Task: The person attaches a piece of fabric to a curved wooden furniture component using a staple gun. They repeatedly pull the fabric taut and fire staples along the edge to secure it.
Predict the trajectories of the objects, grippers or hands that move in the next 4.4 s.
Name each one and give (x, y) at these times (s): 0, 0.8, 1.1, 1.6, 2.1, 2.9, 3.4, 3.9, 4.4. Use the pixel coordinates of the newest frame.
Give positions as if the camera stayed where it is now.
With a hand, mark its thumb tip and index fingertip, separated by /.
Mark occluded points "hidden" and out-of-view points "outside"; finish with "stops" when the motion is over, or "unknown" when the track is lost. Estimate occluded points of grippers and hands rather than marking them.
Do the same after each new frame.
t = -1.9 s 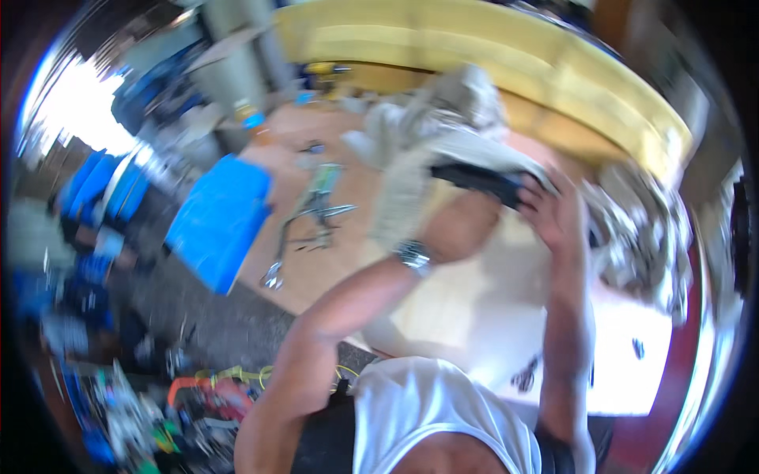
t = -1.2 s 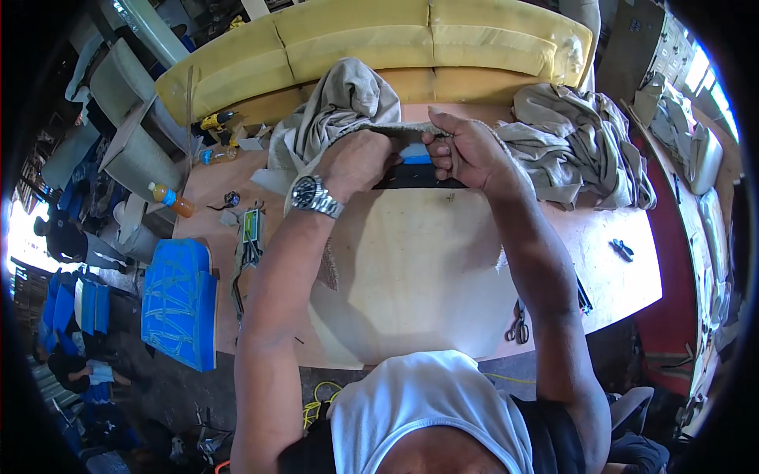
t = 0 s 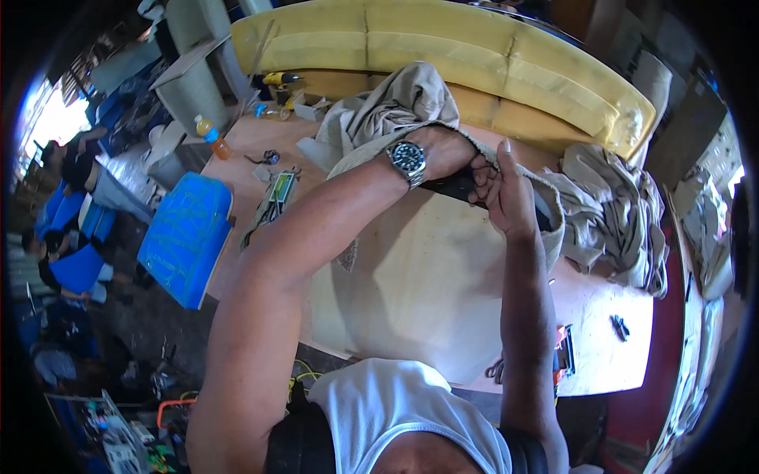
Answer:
curved padded plywood furniture panel: (425, 267) (425, 267) (425, 267) (424, 274) (415, 267) (413, 264) (423, 258) (400, 268) (447, 281)
beige woven upholstery fabric: (445, 133) (458, 149) (434, 143) (455, 172) (439, 182) (469, 174) (461, 200) (466, 183) (502, 195)
left hand: (474, 160)/(468, 167) (454, 239)/(455, 205) (466, 267)/(466, 230) (448, 268)/(452, 248) (502, 422)/(540, 418) (413, 72)/(427, 81) (480, 132)/(476, 136) (484, 181)/(498, 174) (472, 187)/(491, 164)
right hand: (507, 141)/(475, 163) (491, 140)/(458, 157) (488, 143)/(479, 170) (463, 200)/(448, 223) (460, 201)/(438, 210) (462, 201)/(443, 220) (433, 235)/(427, 247) (444, 203)/(432, 209) (430, 223)/(423, 235)

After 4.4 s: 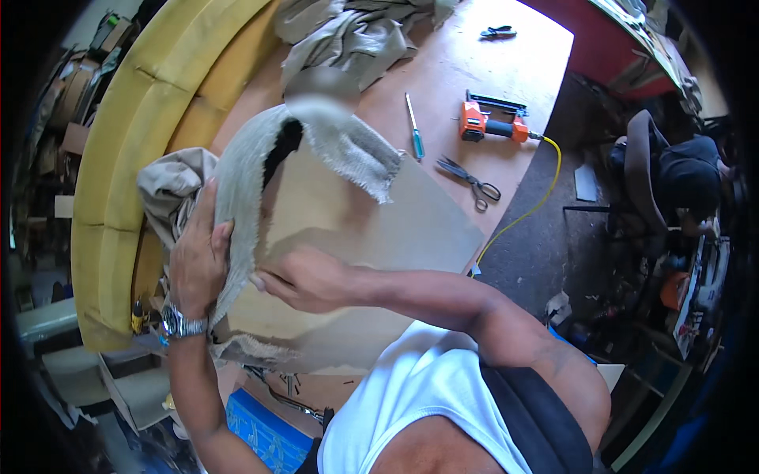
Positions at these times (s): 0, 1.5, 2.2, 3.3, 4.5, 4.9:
curved padded plywood furniture panel: (350, 243) (322, 285) (318, 301) (292, 310) (303, 311) (308, 275)
beige woven upholstery fabric: (249, 178) (211, 237) (209, 248) (200, 237) (213, 239) (222, 212)
orange pneumatic staple gun: (492, 120) (377, 259) (245, 306) (247, 310) (419, 278) (497, 166)
left hand: (227, 223)/(212, 183) (305, 272)/(264, 238) (302, 272)/(272, 245) (252, 275)/(244, 251) (270, 296)/(255, 288) (313, 229)/(321, 186)
right hand: (259, 283)/(276, 285) (427, 261)/(426, 247) (310, 286)/(313, 258) (308, 295)/(310, 273) (444, 266)/(451, 258) (510, 186)/(507, 157)

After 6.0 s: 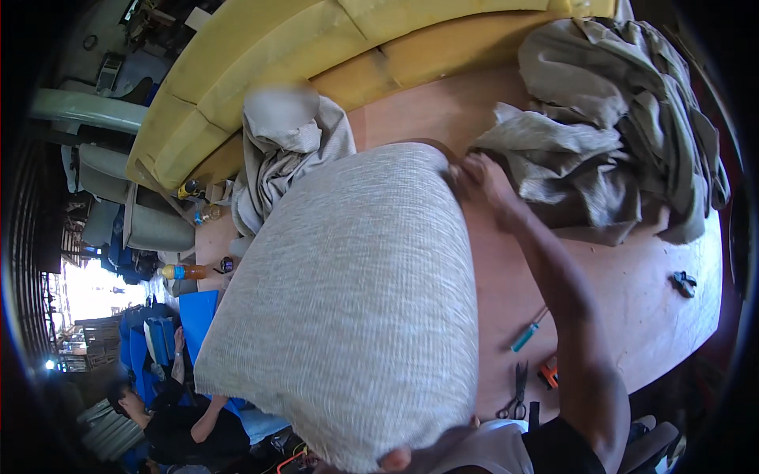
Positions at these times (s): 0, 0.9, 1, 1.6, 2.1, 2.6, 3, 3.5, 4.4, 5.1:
curved padded plywood furniture panel: (356, 332) (352, 345) (350, 356) (345, 377) (340, 402) (309, 409) (362, 410) (326, 373) (312, 383) (315, 416)
beige woven upholstery fabric: (356, 302) (352, 313) (344, 317) (336, 358) (287, 344) (284, 364) (359, 362) (340, 327) (307, 373) (322, 388)
orange pneumatic staple gun: (549, 373) (549, 373) (549, 373) (549, 373) (549, 373) (549, 373) (549, 373) (549, 373) (549, 373) (574, 358)
left hand: (396, 410)/(387, 375) (394, 425)/(388, 391) (395, 436)/(388, 402) (408, 438)/(405, 404) (429, 423)/(426, 399) (344, 442)/(351, 426) (430, 449)/(432, 424) (332, 421)/(324, 389) (332, 425)/(320, 386) (336, 411)/(340, 402)
right hand: (457, 172)/(456, 166) (370, 287)/(346, 259) (369, 381)/(326, 347) (399, 373)/(359, 322) (490, 328)/(448, 302) (447, 362)/(404, 347) (494, 343)/(452, 329) (446, 358)/(413, 345) (365, 419)/(349, 360) (562, 371)/(580, 356)

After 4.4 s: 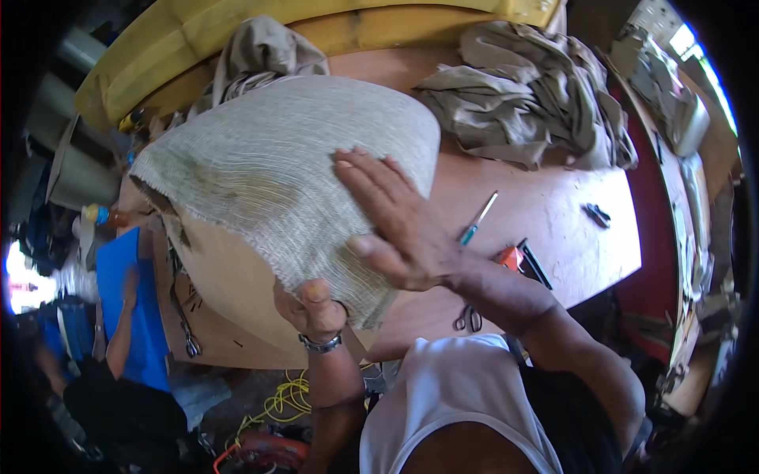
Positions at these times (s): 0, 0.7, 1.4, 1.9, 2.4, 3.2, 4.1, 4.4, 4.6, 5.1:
curved padded plywood furniture panel: (273, 255) (281, 298) (243, 280) (243, 283) (244, 299) (250, 279) (246, 293) stops
beige woven upholstery fabric: (296, 184) (312, 198) (257, 184) (252, 178) (258, 197) (267, 176) (252, 184) (256, 185) (262, 180) (262, 180)
orange pneumatic staple gun: (522, 263) (509, 267) (571, 294) (475, 286) (548, 264) (526, 318) (453, 288) (543, 327) (516, 332) (459, 286)
left hand: (307, 287)/(287, 248) (319, 245)/(318, 247) (327, 240)/(317, 245) (336, 239)/(314, 261) (333, 261)/(315, 274) (336, 250)/(331, 274) (331, 251)/(326, 286) (346, 258)/(327, 285) (333, 259)/(321, 286) (331, 259)/(321, 286)
right hand: (359, 239)/(346, 160) (500, 290)/(513, 275) (573, 325)/(582, 260) (503, 317)/(466, 238) (545, 299)/(542, 243) (540, 339)/(528, 259) (492, 316)/(457, 258) (531, 354)/(537, 284) (529, 353)/(521, 284) (501, 312)/(482, 261)

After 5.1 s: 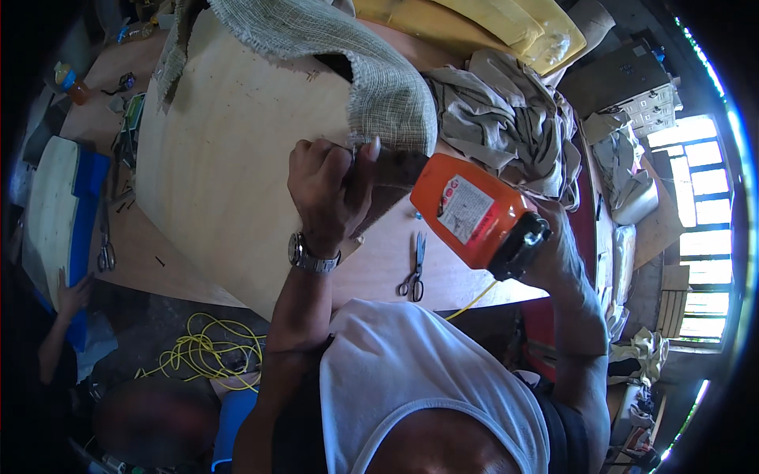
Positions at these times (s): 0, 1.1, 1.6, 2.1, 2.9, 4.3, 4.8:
curved padded plywood furniture panel: (255, 152) (266, 147) (258, 143) (265, 139) (251, 156) (302, 163) (261, 151)
beige woven upholstery fabric: (356, 50) (366, 61) (367, 63) (370, 62) (360, 60) (394, 96) (376, 63)
orange pneumatic staple gun: (472, 213) (471, 245) (548, 235) (481, 280) (449, 265) (462, 261) (464, 263)
left hand: (371, 149)/(347, 172) (371, 152)/(345, 179) (395, 180)/(353, 156) (368, 146)/(343, 169) (371, 141)/(343, 165) (329, 84)/(319, 147) (366, 89)/(348, 130)
right hand: (501, 246)/(500, 194) (485, 271)/(490, 206) (528, 287)/(530, 247) (487, 291)/(486, 247) (452, 294)/(461, 237) (450, 278)/(467, 259) (467, 228)/(474, 213)

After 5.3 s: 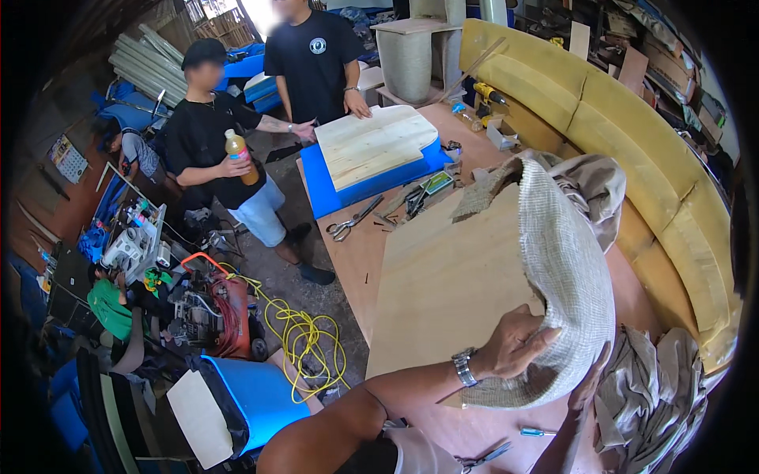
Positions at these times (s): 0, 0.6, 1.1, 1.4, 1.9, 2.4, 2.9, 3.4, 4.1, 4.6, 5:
curved padded plywood furniture panel: (468, 290) (483, 294) (499, 303) (493, 293) (485, 285) (477, 286) (476, 288) (475, 290) (472, 288) (473, 291) (466, 293)
beige woven upholstery fabric: (569, 273) (562, 296) (561, 312) (558, 305) (563, 294) (576, 279) (587, 287) (592, 285) (573, 273) (553, 308) (555, 297)
orange pneumatic staple gun: hidden hidden outside outside outside (620, 437) (599, 425) (595, 430) (573, 469) outside outside
left hand: (555, 336)/(538, 347) (549, 314)/(538, 328) (549, 300)/(525, 320) (547, 302)/(535, 303) (542, 320)/(524, 320) (545, 338)/(523, 343) (551, 349)/(525, 350) (549, 336)/(526, 337) (544, 328)/(524, 331) (421, 339)/(417, 318) (412, 218)/(415, 210)
right hand: (600, 368)/(609, 347) (606, 423)/(606, 386) outside outside outside outside/(635, 433) outside/(649, 415) (599, 459)/(634, 423) outside/(582, 467) outside (504, 458)/(539, 458)

